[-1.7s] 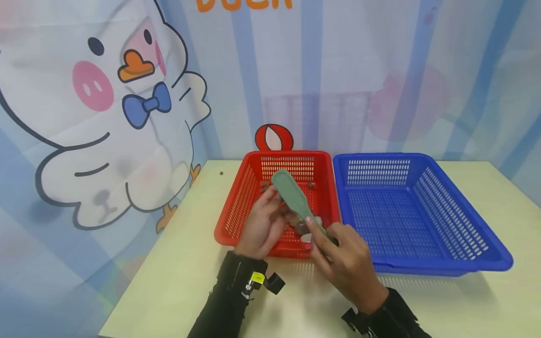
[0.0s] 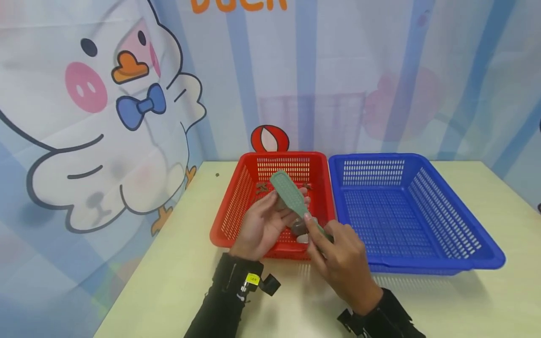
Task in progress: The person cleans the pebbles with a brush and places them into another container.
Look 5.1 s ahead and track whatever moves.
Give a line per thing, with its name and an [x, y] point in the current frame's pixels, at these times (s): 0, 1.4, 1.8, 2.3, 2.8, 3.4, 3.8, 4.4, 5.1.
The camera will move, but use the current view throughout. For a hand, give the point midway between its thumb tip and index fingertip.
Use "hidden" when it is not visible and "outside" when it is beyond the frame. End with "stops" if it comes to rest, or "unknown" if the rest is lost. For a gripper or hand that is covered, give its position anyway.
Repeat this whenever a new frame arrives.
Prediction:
green brush: [298, 205] [287, 215] [301, 202] [292, 212] [297, 205] [304, 200] [282, 218] [311, 196] [303, 200]
right hand: [306, 223] [300, 230] [308, 222] [303, 227] [307, 226] [309, 222] [298, 233] [315, 218] [312, 219]

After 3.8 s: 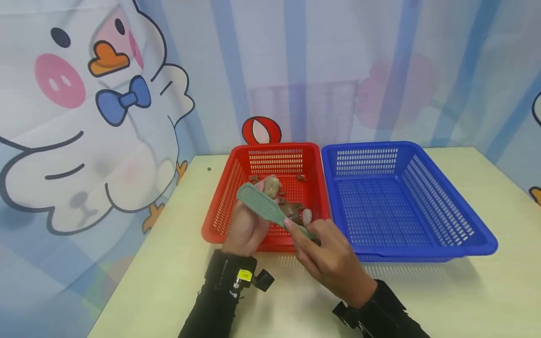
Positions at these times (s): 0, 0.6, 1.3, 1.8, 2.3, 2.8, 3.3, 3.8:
green brush: [273, 213] [303, 190] [295, 194] [290, 201] [310, 188] [292, 203] [305, 163] [295, 142]
tan-green pebble: [271, 188] [272, 188] [273, 192] [268, 192] [280, 195] [279, 191] [278, 187] [274, 149]
left hand: [269, 180] [270, 180] [271, 182] [268, 180] [276, 185] [276, 185] [275, 174] [273, 134]
right hand: [290, 227] [307, 211] [304, 213] [300, 219] [314, 208] [300, 215] [311, 179] [302, 154]

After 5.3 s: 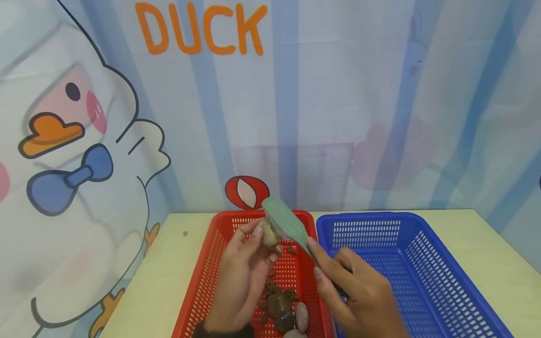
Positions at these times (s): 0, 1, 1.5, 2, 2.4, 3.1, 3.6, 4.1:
green brush: [299, 236] [289, 241] [295, 228] [291, 242] [289, 234] [292, 242] [307, 222] [295, 240]
tan-green pebble: [270, 233] [261, 233] [282, 243] [259, 232] [275, 242] [263, 234] [283, 239] [271, 235]
left hand: [263, 219] [256, 217] [272, 224] [254, 218] [267, 222] [258, 218] [278, 223] [271, 221]
right hand: [308, 251] [301, 258] [303, 248] [304, 259] [298, 256] [306, 258] [314, 243] [306, 263]

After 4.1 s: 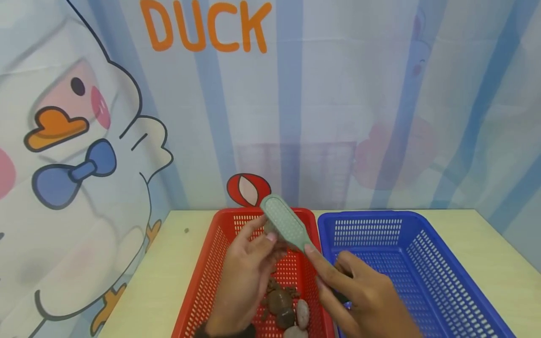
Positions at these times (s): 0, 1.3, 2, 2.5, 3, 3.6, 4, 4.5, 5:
green brush: [298, 236] [314, 225] [296, 230] [310, 227] [294, 232] [292, 240] [293, 235] [306, 229] [302, 228]
tan-green pebble: [273, 232] [284, 231] [282, 236] [271, 226] [276, 236] [263, 226] [275, 238] [272, 227] [286, 239]
left hand: [274, 218] [277, 219] [276, 219] [268, 215] [276, 218] [263, 215] [272, 217] [268, 217] [281, 221]
right hand: [309, 258] [322, 241] [306, 254] [318, 247] [305, 253] [305, 259] [300, 257] [314, 253] [308, 252]

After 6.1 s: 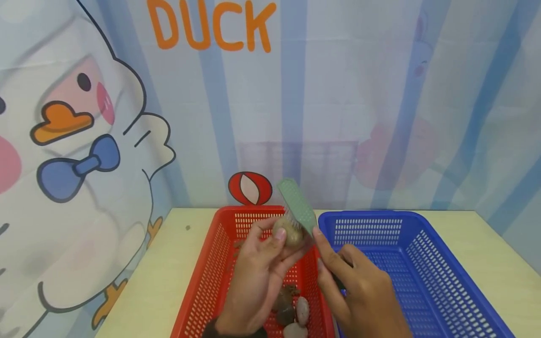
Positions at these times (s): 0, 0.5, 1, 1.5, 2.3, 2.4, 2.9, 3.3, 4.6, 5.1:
green brush: [307, 219] [294, 234] [309, 218] [301, 229] [302, 229] [302, 226] [310, 222] [294, 230] [297, 233] [315, 216]
tan-green pebble: [288, 231] [270, 229] [288, 233] [280, 231] [279, 228] [281, 229] [275, 225] [274, 228] [271, 228] [293, 235]
left hand: [280, 217] [271, 213] [279, 218] [276, 217] [275, 214] [280, 215] [272, 213] [272, 214] [269, 214] [285, 219]
right hand: [313, 242] [305, 259] [315, 243] [309, 251] [312, 254] [311, 251] [319, 246] [303, 256] [305, 260] [320, 240]

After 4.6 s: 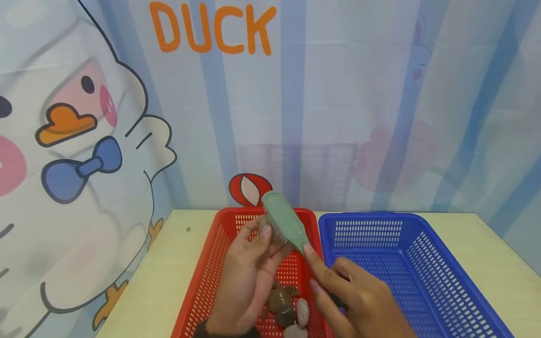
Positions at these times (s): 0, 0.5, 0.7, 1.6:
green brush: [297, 234] [315, 216] [305, 231] [310, 234]
tan-green pebble: [271, 229] [293, 236] [270, 224] [277, 225]
left hand: [269, 215] [285, 220] [268, 213] [272, 214]
right hand: [305, 260] [320, 240] [315, 252] [324, 257]

